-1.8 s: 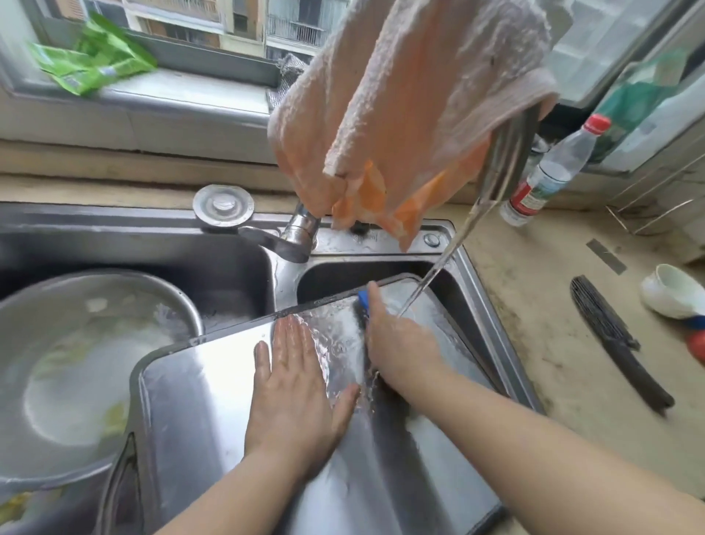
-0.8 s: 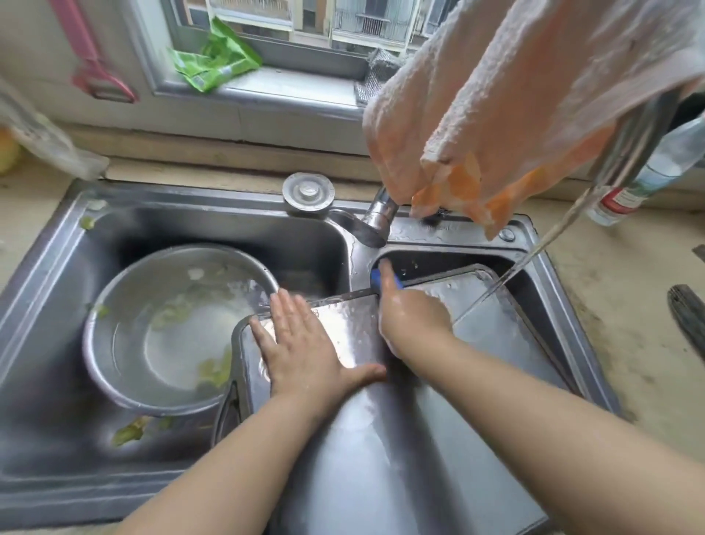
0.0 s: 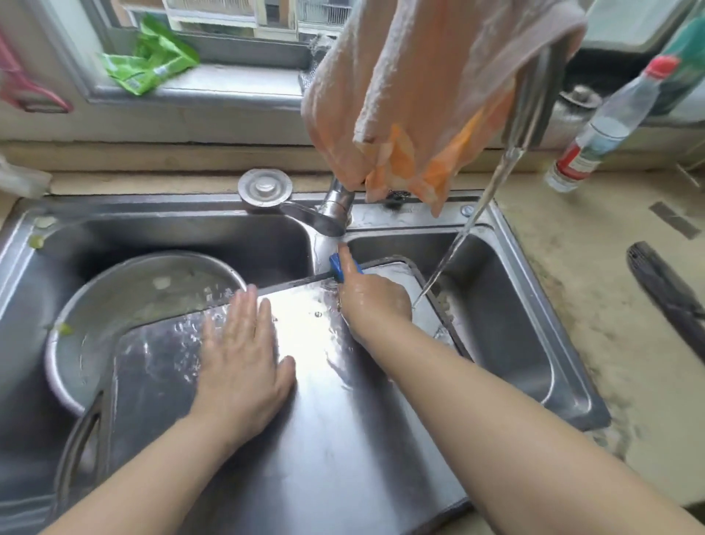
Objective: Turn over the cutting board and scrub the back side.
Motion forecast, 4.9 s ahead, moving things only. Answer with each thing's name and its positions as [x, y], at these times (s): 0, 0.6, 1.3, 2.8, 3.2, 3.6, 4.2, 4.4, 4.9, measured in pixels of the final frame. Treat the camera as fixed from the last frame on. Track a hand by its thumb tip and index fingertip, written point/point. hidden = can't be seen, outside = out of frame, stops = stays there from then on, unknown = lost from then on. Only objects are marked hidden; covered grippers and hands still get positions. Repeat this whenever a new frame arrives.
double-sided steel and beige cutting board: [281, 425] [287, 405] [301, 395] [305, 396] [309, 391] [322, 393] [332, 387] [323, 395] [288, 391]
blue and red scrub brush: [342, 269] [405, 258] [397, 238] [414, 347] [431, 336] [446, 320] [409, 267] [434, 304] [410, 281]
left hand: [294, 345]/[261, 289] [410, 352]/[374, 286] [410, 343]/[357, 279] [372, 306]/[346, 271] [377, 296]/[350, 263] [443, 338]/[393, 272] [445, 339]/[394, 271] [439, 346]/[395, 274] [407, 365]/[354, 293]
right hand: [352, 284]/[343, 239] [415, 276]/[410, 231] [411, 257]/[405, 210] [427, 372]/[414, 315] [448, 357]/[437, 298] [464, 340]/[446, 281] [429, 287]/[408, 236] [457, 318]/[430, 266] [410, 289]/[399, 257]

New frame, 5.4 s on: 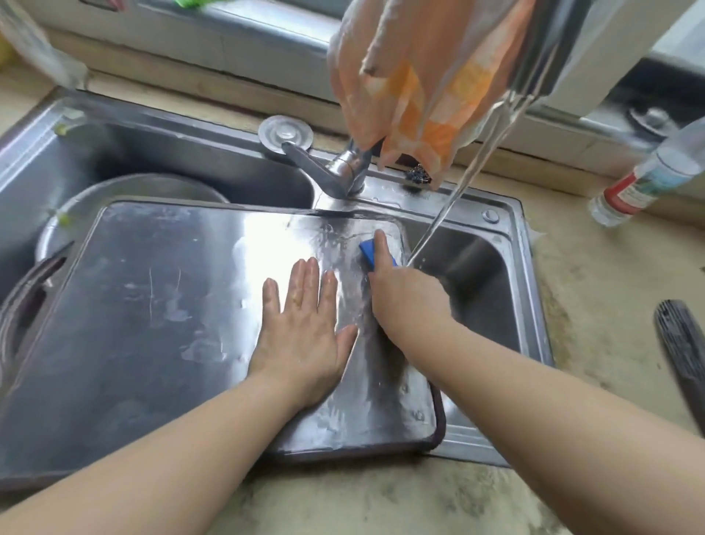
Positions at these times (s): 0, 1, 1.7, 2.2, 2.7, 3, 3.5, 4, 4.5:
double-sided steel and beige cutting board: [226, 331] [216, 328] [241, 329] [235, 326] [262, 321] [267, 318] [264, 324] [264, 289] [270, 278]
blue and red scrub brush: [374, 255] [418, 341] [395, 205] [383, 216] [412, 357] [471, 373] [458, 408] [447, 360] [391, 401]
left hand: [350, 317]/[324, 265] [351, 313]/[325, 260] [356, 321]/[331, 274] [356, 308]/[329, 255] [371, 302]/[357, 259] [318, 322]/[329, 276] [280, 331]/[294, 283] [254, 296]/[266, 250] [354, 345]/[360, 297]
right hand: [390, 279]/[384, 224] [424, 372]/[434, 308] [403, 212]/[413, 195] [394, 230]/[407, 197] [415, 385]/[437, 322] [470, 388]/[504, 339] [460, 430]/[499, 375] [449, 370]/[449, 333] [382, 426]/[399, 365]

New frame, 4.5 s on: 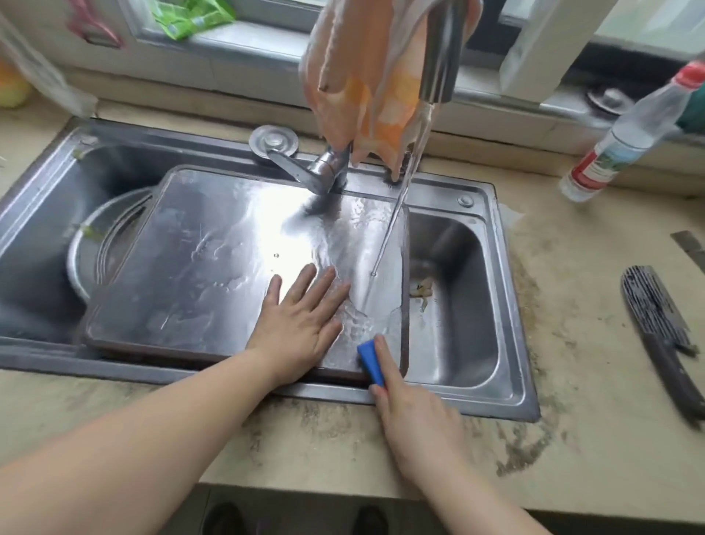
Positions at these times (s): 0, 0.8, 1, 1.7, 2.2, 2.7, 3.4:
double-sided steel and beige cutting board: [264, 267] [255, 270] [253, 269] [253, 276] [252, 270] [252, 278] [271, 269]
blue and red scrub brush: [371, 363] [398, 267] [388, 358] [393, 211] [402, 245] [397, 214] [359, 230]
left hand: [340, 320]/[344, 280] [342, 316]/[345, 275] [342, 317]/[347, 276] [341, 320]/[343, 286] [340, 317]/[341, 277] [339, 323]/[339, 290] [187, 241]/[157, 193]
right hand: [365, 384]/[376, 332] [397, 284]/[409, 245] [385, 380]/[395, 326] [395, 230]/[400, 193] [399, 262]/[413, 225] [401, 235]/[408, 195] [364, 254]/[377, 208]

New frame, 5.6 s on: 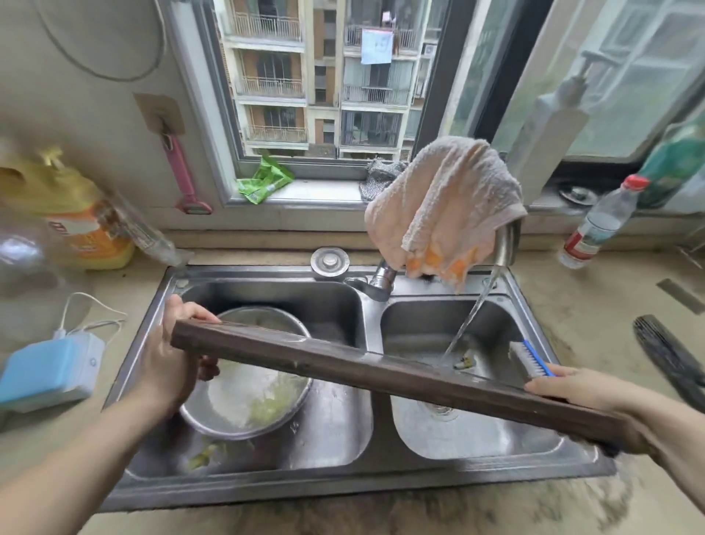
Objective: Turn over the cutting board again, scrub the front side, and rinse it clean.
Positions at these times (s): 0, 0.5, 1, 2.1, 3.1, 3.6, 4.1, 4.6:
double-sided steel and beige cutting board: hidden hidden hidden [421, 424] [439, 407] [431, 405] [408, 393] [400, 410]
blue and red scrub brush: hidden hidden hidden [393, 342] [396, 315] [430, 321] [508, 344] [381, 346]

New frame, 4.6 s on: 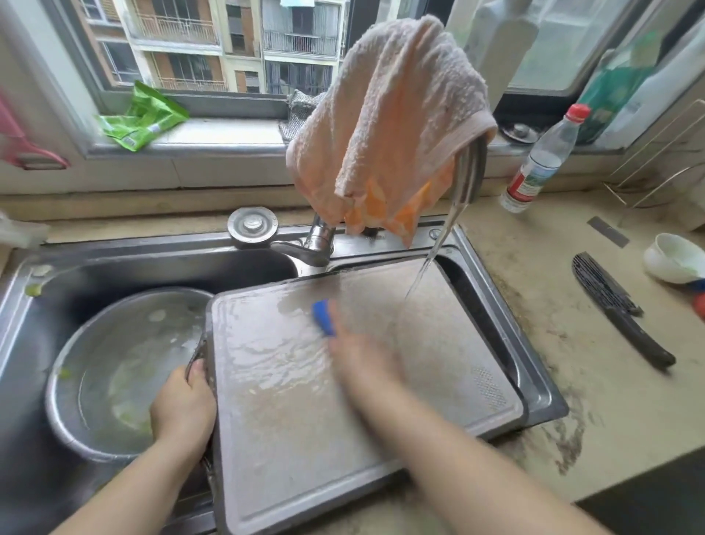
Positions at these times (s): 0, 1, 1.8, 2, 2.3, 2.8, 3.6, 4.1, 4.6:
double-sided steel and beige cutting board: [352, 386] [355, 378] [365, 347] [363, 349] [364, 348] [365, 346] [369, 341] [357, 341] [360, 351]
blue and red scrub brush: [324, 319] [418, 331] [335, 370] [267, 422] [330, 407] [387, 379] [240, 310] [337, 300] [424, 279]
left hand: [194, 363]/[196, 376] [195, 359]/[203, 375] [222, 383]/[240, 394] [220, 389]/[246, 409] [221, 387]/[240, 401] [222, 386]/[243, 398] [211, 400]/[236, 400] [216, 385]/[248, 410] [226, 385]/[245, 409]
right hand: [332, 338]/[330, 301] [420, 353]/[428, 309] [340, 393]/[350, 344] [278, 447]/[275, 393] [348, 423]/[351, 368] [384, 403]/[390, 352] [248, 323]/[242, 283] [339, 315]/[340, 277] [424, 300]/[436, 265]

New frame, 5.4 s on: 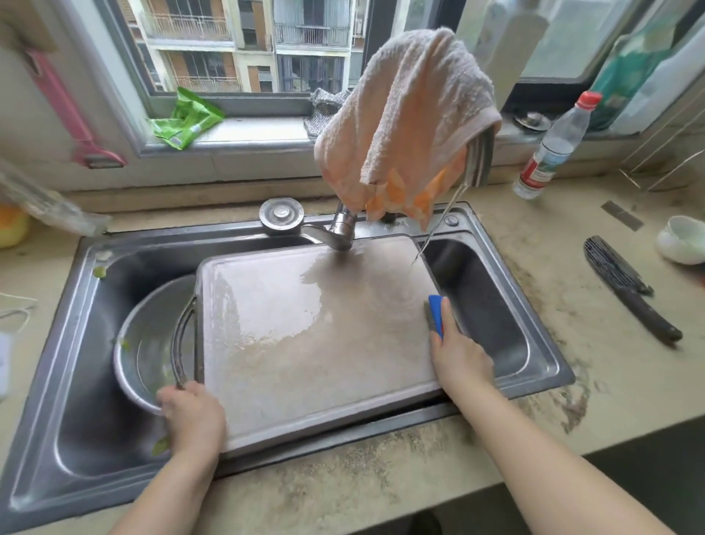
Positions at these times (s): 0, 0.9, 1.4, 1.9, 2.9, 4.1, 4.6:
double-sided steel and beige cutting board: [317, 336] [316, 333] [316, 329] [315, 329] [313, 332] [352, 340] [429, 342]
blue and red scrub brush: [436, 315] [433, 332] [387, 289] [355, 265] [438, 287] [452, 276] [329, 320]
left hand: [190, 385]/[177, 393] [378, 339]/[356, 304] [383, 338]/[360, 319] [379, 337]/[359, 307] [379, 335]/[356, 309] [218, 317]/[235, 353] [293, 375]/[298, 391]
right hand: [436, 329]/[451, 294] [440, 351]/[436, 314] [399, 308]/[388, 267] [360, 282]/[355, 249] [433, 302]/[446, 268] [454, 284]/[467, 260] [337, 334]/[329, 296]

